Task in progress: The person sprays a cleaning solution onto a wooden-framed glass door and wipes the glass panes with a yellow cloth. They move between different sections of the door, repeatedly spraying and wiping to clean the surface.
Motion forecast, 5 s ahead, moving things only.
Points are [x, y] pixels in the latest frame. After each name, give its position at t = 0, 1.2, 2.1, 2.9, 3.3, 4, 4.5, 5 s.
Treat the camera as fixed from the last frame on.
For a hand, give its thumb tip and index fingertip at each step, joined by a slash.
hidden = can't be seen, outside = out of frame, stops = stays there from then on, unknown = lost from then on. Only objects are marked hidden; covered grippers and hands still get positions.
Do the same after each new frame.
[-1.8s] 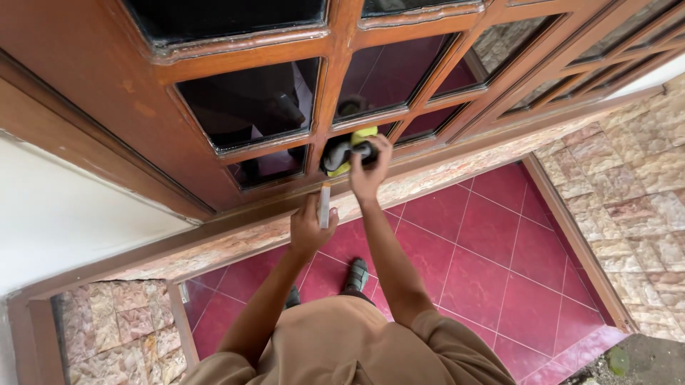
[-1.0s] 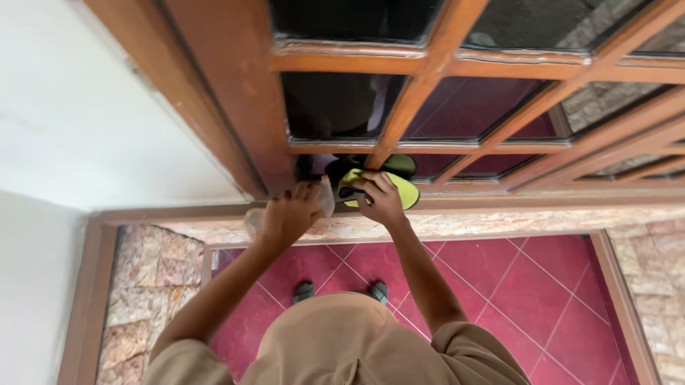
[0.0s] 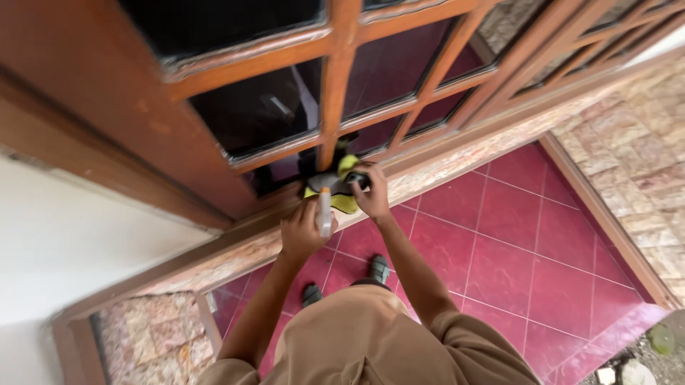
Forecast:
clear spray bottle with orange nozzle: [324, 213] [320, 204] [274, 235] [366, 164] [437, 137] [404, 165] [401, 170] [351, 177]
yellow and gray cloth: [337, 185] [348, 168] [276, 207] [398, 157] [462, 145] [435, 117] [423, 131] [360, 156]
left hand: [332, 213]/[321, 201] [332, 208]/[313, 195] [288, 235]/[272, 226] [364, 177]/[358, 151] [434, 148]/[429, 125] [416, 169]/[408, 161] [414, 174]/[406, 164] [363, 178]/[353, 167]
right hand: [355, 179]/[353, 169] [349, 160]/[351, 151] [277, 206]/[267, 198] [401, 160]/[399, 150] [463, 145]/[466, 134] [438, 112]/[441, 104] [416, 132]/[417, 124] [353, 158]/[351, 159]

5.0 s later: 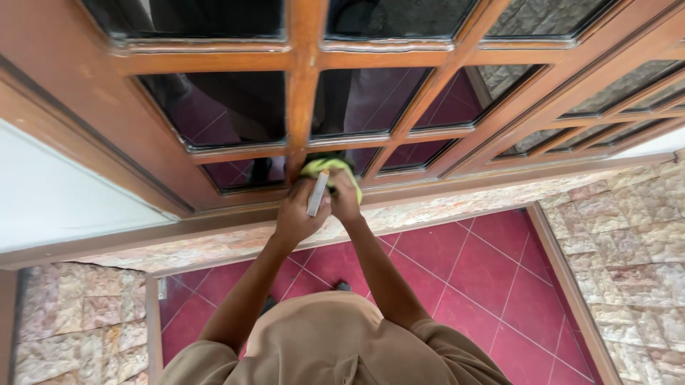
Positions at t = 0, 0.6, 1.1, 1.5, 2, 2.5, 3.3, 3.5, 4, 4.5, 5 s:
clear spray bottle with orange nozzle: [317, 195] [257, 220] [211, 238] [213, 238] [239, 228] [278, 216] [412, 178] [403, 185] [379, 213] [410, 205] [410, 207]
yellow and gray cloth: [331, 176] [296, 205] [223, 204] [230, 197] [275, 207] [312, 200] [432, 177] [432, 172] [420, 172] [440, 163] [443, 159]
left hand: [328, 198]/[321, 185] [269, 226]/[263, 215] [225, 242]/[218, 234] [224, 240]/[221, 234] [251, 232]/[245, 224] [288, 220]/[284, 212] [410, 183]/[404, 166] [406, 194]/[402, 172] [387, 215]/[379, 208] [417, 210]/[412, 196] [419, 212]/[415, 195]
right hand: [324, 177]/[321, 177] [306, 197]/[303, 188] [232, 207]/[224, 195] [231, 202]/[212, 190] [278, 210]/[271, 193] [316, 195]/[315, 181] [434, 179]/[440, 161] [435, 173]/[443, 154] [421, 169]/[424, 155] [453, 163]/[462, 142] [451, 161]/[463, 141]

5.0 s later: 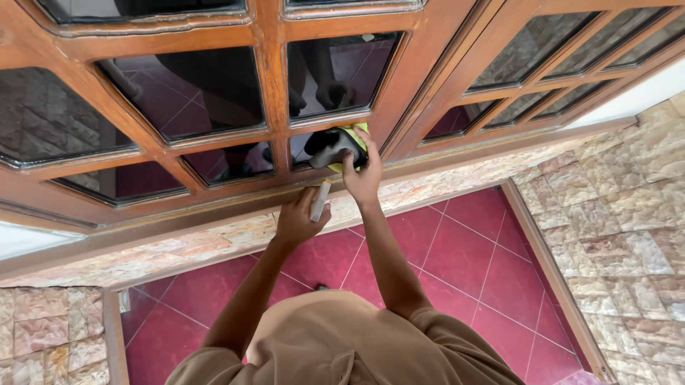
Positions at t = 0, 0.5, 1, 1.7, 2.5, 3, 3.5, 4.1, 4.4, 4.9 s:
clear spray bottle with orange nozzle: [319, 202] [284, 208] [218, 216] [175, 243] [230, 230] [210, 231] [182, 226] [135, 235] [101, 268] [84, 274]
yellow and gray cloth: [339, 148] [307, 159] [241, 176] [223, 189] [248, 194] [228, 198] [200, 205] [161, 202] [134, 224] [90, 226]
left hand: [329, 207]/[323, 189] [295, 212]/[285, 195] [230, 222]/[219, 202] [184, 247]/[174, 229] [243, 235]/[233, 221] [224, 234]/[211, 223] [196, 230]/[179, 218] [149, 242]/[130, 224] [114, 272]/[100, 260] [98, 280]/[83, 263]
right hand: [350, 149]/[357, 126] [318, 160]/[317, 147] [225, 179]/[211, 164] [226, 200]/[204, 177] [244, 209]/[227, 184] [227, 219]/[202, 193] [209, 207]/[185, 188] [169, 205]/[149, 195] [127, 233]/[88, 230] [103, 218]/[70, 219]

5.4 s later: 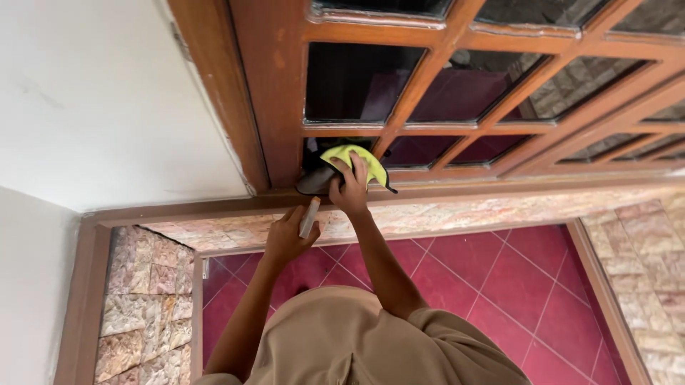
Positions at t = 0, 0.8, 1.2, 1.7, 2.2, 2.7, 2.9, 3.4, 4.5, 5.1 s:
clear spray bottle with orange nozzle: [309, 218] [371, 199] [401, 188] [470, 172] [479, 175] [453, 199] [449, 204] [445, 197] [502, 202] [668, 277]
yellow and gray cloth: [342, 170] [419, 161] [434, 179] [471, 184] [496, 197] [472, 180] [491, 169] [477, 161] [522, 191] outside
left hand: [319, 226]/[311, 214] [378, 207]/[377, 191] [408, 198]/[404, 180] [476, 181]/[470, 164] [478, 187]/[477, 164] [460, 205]/[452, 195] [456, 209]/[447, 200] [453, 203]/[444, 190] [503, 208]/[508, 198] [673, 287]/[669, 279]
right hand: [339, 174]/[331, 158] [406, 170]/[429, 140] [436, 185]/[468, 159] [475, 167]/[488, 162] [517, 174]/[520, 170] [485, 171]/[496, 159] [488, 156]/[502, 144] [480, 151]/[489, 144] [528, 193]/[547, 183] outside

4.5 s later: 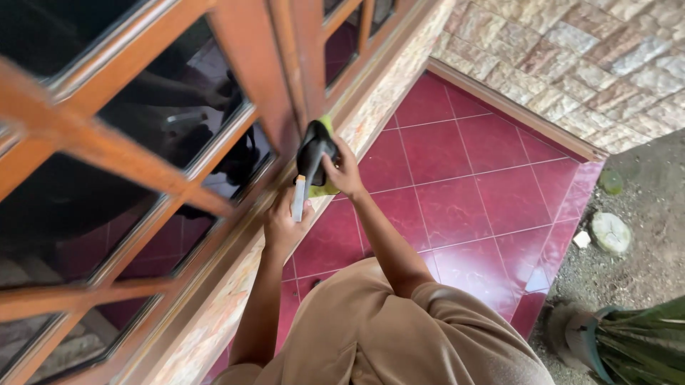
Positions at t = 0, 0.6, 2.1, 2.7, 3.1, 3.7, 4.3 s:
clear spray bottle with orange nozzle: [299, 199] [476, 122] outside outside outside outside outside
yellow and gray cloth: [317, 155] [509, 109] outside outside outside outside outside
left hand: [306, 203]/[300, 191] [485, 127]/[479, 122] outside outside outside outside outside
right hand: [324, 152]/[328, 129] [522, 110]/[531, 106] outside outside outside outside outside

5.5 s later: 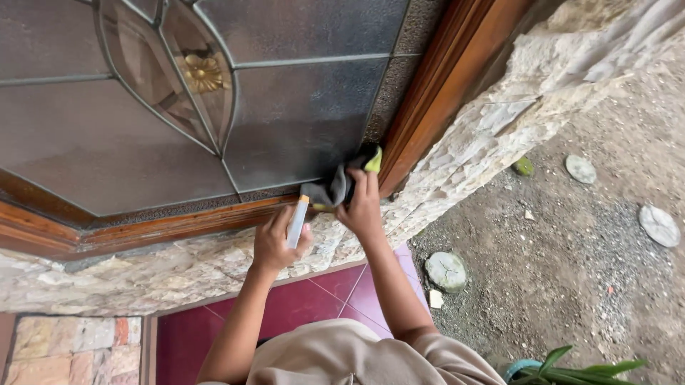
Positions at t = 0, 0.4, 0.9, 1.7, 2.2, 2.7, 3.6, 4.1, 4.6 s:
clear spray bottle with orange nozzle: [296, 222] [264, 238] [184, 263] [43, 321] [97, 286] [243, 225] [180, 273] [74, 255] [74, 300]
yellow and gray cloth: [345, 181] [299, 162] [281, 172] [90, 228] [160, 221] [310, 189] [224, 212] [180, 219] [111, 203]
left hand: [307, 226]/[302, 213] [277, 236]/[274, 230] [199, 257]/[196, 254] [57, 321]/[46, 310] [106, 290]/[98, 275] [252, 235]/[241, 212] [194, 269]/[199, 261] [86, 263]/[67, 245] [89, 298]/[91, 288]
right hand: [337, 193]/[348, 169] [288, 176]/[298, 148] [276, 182]/[282, 157] [89, 253]/[73, 217] [158, 221]/[150, 221] [303, 202]/[300, 165] [220, 232]/[210, 211] [175, 243]/[165, 224] [96, 217]/[81, 179]

